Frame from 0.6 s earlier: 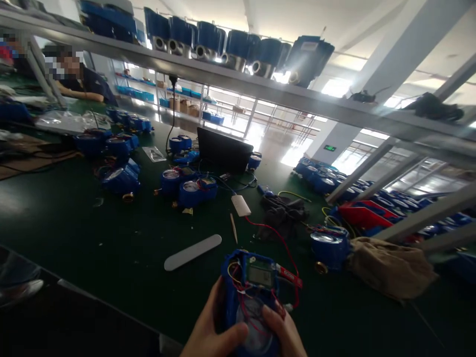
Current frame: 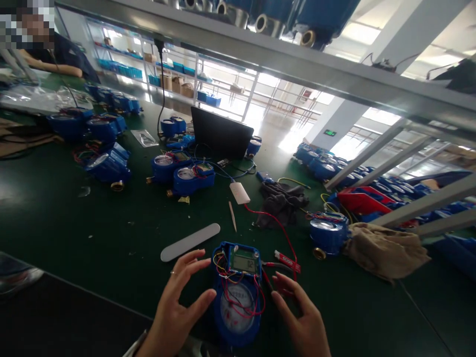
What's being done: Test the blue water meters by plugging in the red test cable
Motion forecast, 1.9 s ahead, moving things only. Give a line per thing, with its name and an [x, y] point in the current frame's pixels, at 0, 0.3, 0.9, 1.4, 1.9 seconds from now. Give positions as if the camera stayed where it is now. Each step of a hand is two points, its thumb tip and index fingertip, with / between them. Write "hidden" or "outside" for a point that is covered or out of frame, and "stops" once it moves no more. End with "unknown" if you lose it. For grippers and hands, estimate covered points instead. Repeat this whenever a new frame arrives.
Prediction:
red test cable with plug: [289, 245] [289, 245] [308, 247] [292, 230] [286, 229]
left hand: [212, 290]/[208, 263] [216, 272]/[223, 255] [236, 272]/[226, 236] [242, 274]/[239, 247] [244, 276]/[239, 247]
right hand: [275, 292]/[274, 274] [292, 283]/[287, 279] [300, 266]/[300, 273] [279, 273]/[273, 264] [273, 277]/[268, 269]

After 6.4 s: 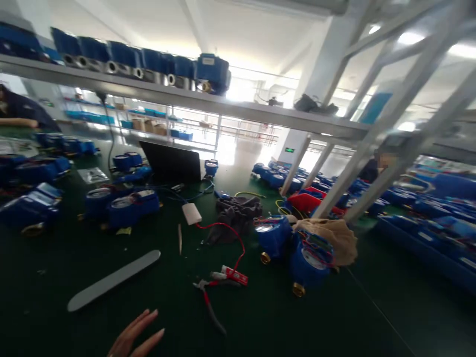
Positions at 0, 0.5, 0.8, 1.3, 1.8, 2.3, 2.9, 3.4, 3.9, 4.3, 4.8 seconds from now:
blue water meter with LCD module: outside [233, 324] [151, 318] [144, 316] [135, 315] [139, 312] [137, 312] [136, 315] stops
red-handled cutting pliers: [212, 295] [212, 295] [212, 295] [212, 295] [212, 295] hidden hidden hidden [206, 294] [212, 289] [178, 299]

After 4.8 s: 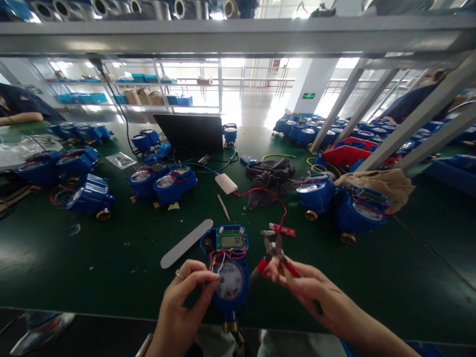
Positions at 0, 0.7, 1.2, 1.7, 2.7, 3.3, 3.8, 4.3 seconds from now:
red test cable with plug: [285, 208] [285, 208] [285, 208] [285, 208] [275, 197] [266, 195] [262, 193] [261, 192]
red-handled cutting pliers: [276, 261] [254, 302] [249, 295] [274, 265] [269, 270] stops
left hand: [212, 282]/[218, 283] [214, 283]/[218, 283] [214, 282]/[218, 285] [193, 274]/[195, 277] [224, 256]/[213, 227] [231, 257]/[223, 228] stops
right hand: [291, 281]/[277, 284] [260, 325]/[256, 335] [257, 318]/[262, 323] [283, 281]/[279, 278] [266, 232]/[258, 227] [254, 240]/[246, 239] [251, 239]/[246, 241] [248, 235]/[246, 239]

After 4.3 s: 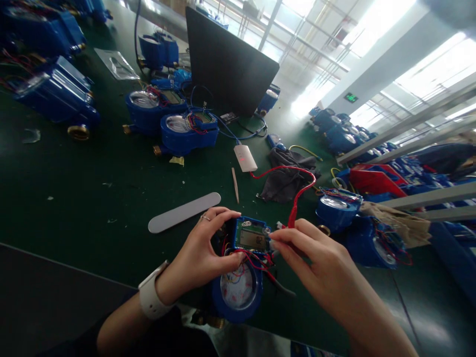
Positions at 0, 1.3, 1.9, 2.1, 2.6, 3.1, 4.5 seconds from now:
red test cable with plug: [303, 190] [298, 192] [304, 200] [305, 200] [305, 203] [304, 201] [301, 197]
right hand: [279, 241]/[270, 242] [272, 241]/[264, 243] [271, 243]/[270, 235] [275, 242]/[271, 237] [274, 243]/[272, 238] [273, 243]/[270, 238] [267, 243]/[266, 240]

